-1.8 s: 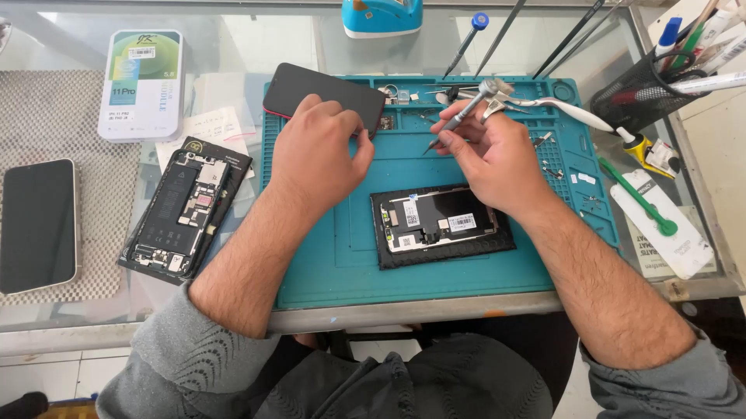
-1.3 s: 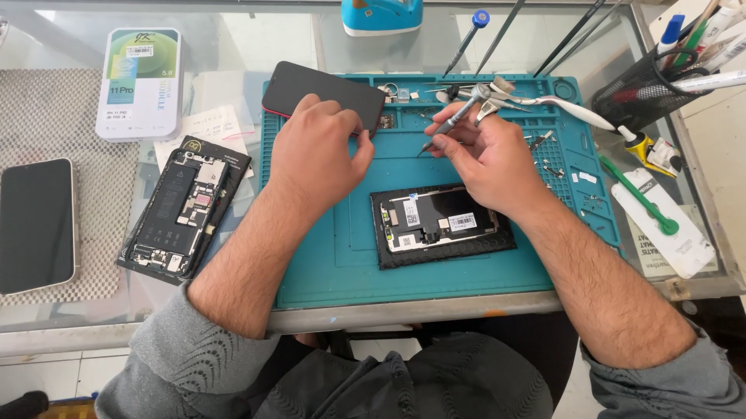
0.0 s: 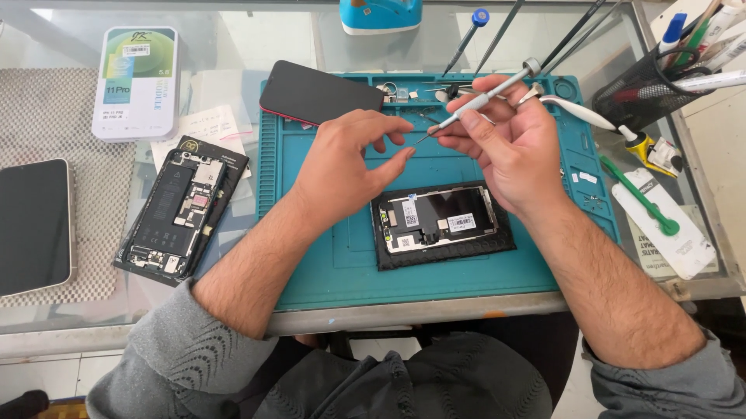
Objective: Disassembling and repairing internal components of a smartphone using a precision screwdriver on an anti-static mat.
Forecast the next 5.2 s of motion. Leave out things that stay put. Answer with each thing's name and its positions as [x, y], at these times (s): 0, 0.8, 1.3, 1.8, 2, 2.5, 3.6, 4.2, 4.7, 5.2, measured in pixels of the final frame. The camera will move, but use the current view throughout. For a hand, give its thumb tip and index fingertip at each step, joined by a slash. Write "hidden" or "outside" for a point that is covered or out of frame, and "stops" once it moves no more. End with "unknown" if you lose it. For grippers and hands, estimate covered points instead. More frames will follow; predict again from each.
silver precision screwdriver: [478, 102] [482, 102] [484, 122] [480, 122] [478, 122] [477, 121] [478, 122] [435, 176] [416, 198] [413, 196]
left hand: [409, 151]/[411, 131] [409, 148]/[411, 146] [402, 144]/[402, 148] [404, 147]/[404, 147] [404, 145]/[404, 148] [404, 149]/[404, 145] [405, 149]/[407, 142] [383, 249]/[381, 189] [396, 260]/[390, 200] [393, 255]/[389, 196]
right hand: [467, 113]/[473, 92] [468, 113]/[479, 96] [456, 137]/[473, 117] [450, 136]/[463, 117] [451, 138]/[465, 118] [450, 137]/[464, 116] [449, 135]/[461, 117] [422, 203]/[444, 125] [410, 224]/[429, 163] [406, 223]/[426, 162]

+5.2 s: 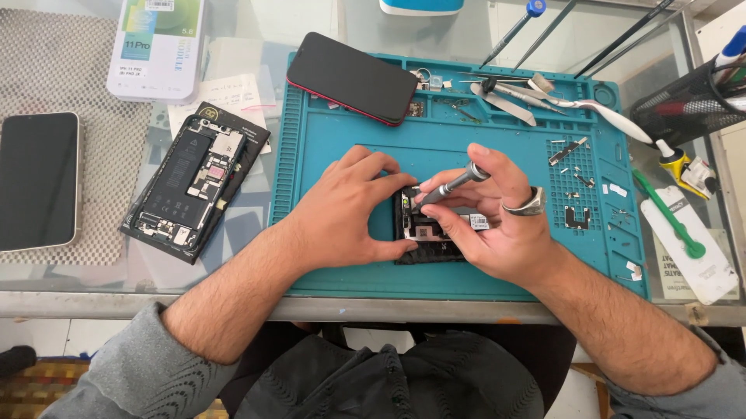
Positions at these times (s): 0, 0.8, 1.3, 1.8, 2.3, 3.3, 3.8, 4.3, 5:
silver precision screwdriver: [448, 189] [446, 190] [441, 191] [439, 193] [438, 197] stops
left hand: [412, 248]/[415, 186] [412, 247]/[412, 206] stops
right hand: [433, 216]/[471, 154] [433, 218]/[467, 158] [429, 219]/[461, 161] [428, 216]/[456, 163] [425, 217]/[450, 171] [426, 215]/[440, 181] stops

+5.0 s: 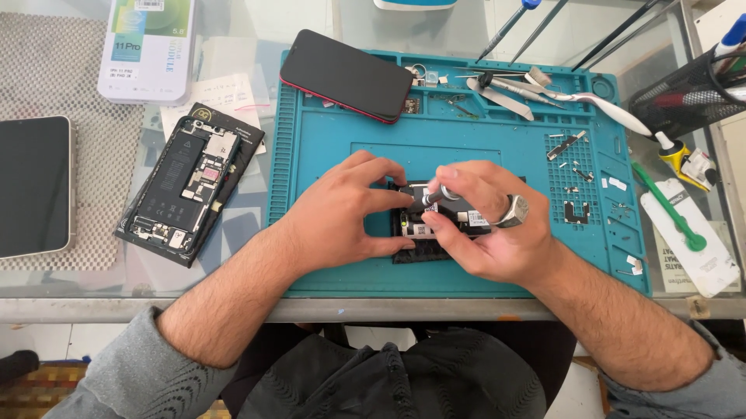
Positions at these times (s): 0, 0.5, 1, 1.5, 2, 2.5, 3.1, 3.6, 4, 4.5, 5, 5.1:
silver precision screwdriver: [435, 198] [526, 126] [519, 111] [513, 89] [509, 104] [505, 101] [512, 90] stops
phone display assembly with barcode labels: [453, 215] [453, 215] [453, 215] [453, 215] [453, 215] [453, 215] [462, 197] [446, 190] [435, 193] stops
left hand: [412, 246]/[410, 207] [414, 246]/[410, 189] [415, 243]/[410, 197] [415, 241]/[410, 199] [413, 241]/[409, 199] [413, 245]/[402, 179] [397, 215]/[410, 143] [435, 187]/[412, 116] [423, 185]/[417, 120] [424, 191]/[421, 130] [428, 188]/[423, 123] [426, 188]/[424, 123]
right hand: [430, 213]/[443, 179] [500, 140]/[597, 75] [492, 134]/[567, 64] [502, 116]/[511, 89] [519, 114]/[509, 98] [499, 119]/[506, 92] [462, 173]/[445, 174] [459, 170]/[453, 118] [471, 145]/[471, 111] [470, 137]/[467, 134] [476, 139]/[468, 138] [476, 138]/[468, 138]

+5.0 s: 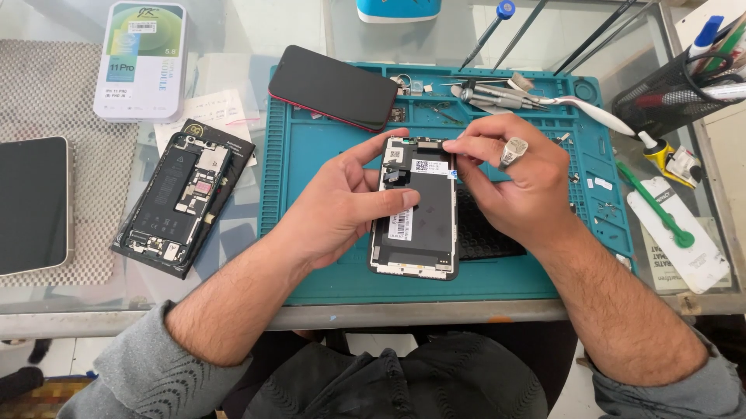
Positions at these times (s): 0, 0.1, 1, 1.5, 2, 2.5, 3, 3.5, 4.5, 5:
phone display assembly with barcode labels: [415, 207] [415, 207] [409, 209] [422, 200] [422, 202] [419, 210] [423, 216] [446, 222] [440, 224] [433, 217]
left hand: [413, 196]/[409, 133] [412, 196]/[410, 133] [413, 193]/[405, 132] [425, 206]/[418, 147] [425, 205]/[415, 153] [425, 191]/[412, 170] [426, 200]/[419, 182] [440, 221]/[436, 207] [442, 220]/[433, 205] [430, 211]/[431, 189]
right hand: [459, 147]/[451, 147] [460, 147]/[451, 147] [462, 162]/[459, 124] [472, 169]/[458, 155] [469, 176]/[460, 155] [462, 184]/[450, 167] [465, 198]/[455, 181] [473, 218]/[472, 199] [470, 220]/[469, 206] [473, 203]/[472, 179]

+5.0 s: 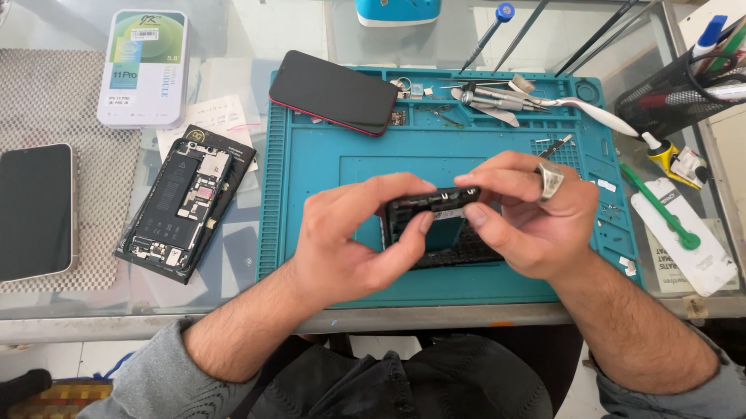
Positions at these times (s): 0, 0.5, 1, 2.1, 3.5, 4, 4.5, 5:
phone display assembly with barcode labels: [429, 221] [427, 223] [426, 179] [448, 220] stops
blue-capped precision screwdriver: [486, 37] [486, 37] [486, 37] [486, 37] [501, 105] [491, 118] [479, 128] [475, 131]
left hand: [425, 215]/[425, 194] [407, 190]/[422, 171] [391, 168]/[391, 142] [397, 275]/[396, 181] [402, 278]/[399, 188] [406, 265]/[401, 205] [405, 249]/[400, 206] [404, 250]/[400, 207]
right hand: [469, 206]/[468, 182] [448, 176]/[439, 152] [416, 232]/[433, 139] [478, 75]/[499, 30] [480, 127]/[504, 80] [472, 140]/[514, 67] [458, 156]/[493, 89] [454, 157]/[487, 96]

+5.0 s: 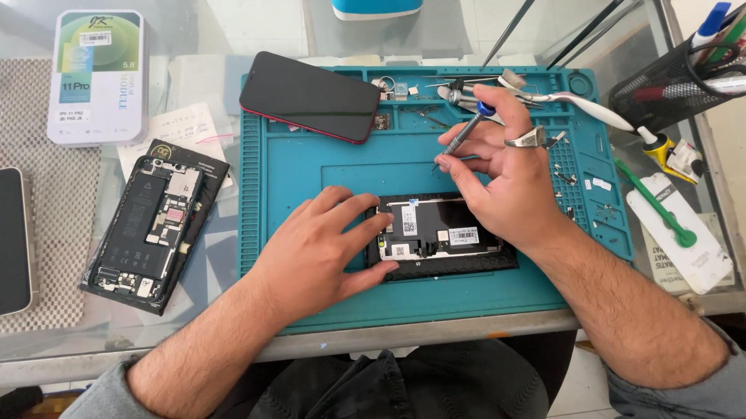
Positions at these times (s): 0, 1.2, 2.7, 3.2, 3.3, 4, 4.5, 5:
silver precision screwdriver: [469, 100] [469, 100] [469, 100] [469, 100] [469, 100] [481, 95] [486, 134] [446, 175]
blue-capped precision screwdriver: [464, 134] [459, 159] [506, 88] [490, 90] [490, 88] [472, 93] stops
left hand: [393, 264]/[387, 219] [403, 226]/[402, 212] [393, 220]/[391, 219] [388, 215]/[384, 220] [389, 217]/[384, 219] [379, 205]/[379, 205] stops
right hand: [443, 163]/[476, 97] [442, 190]/[480, 106] [507, 109]/[499, 85] [536, 92]/[507, 74] [529, 91]/[507, 75] [515, 89]/[501, 67] [453, 152]/[489, 95] [415, 192]/[497, 106]

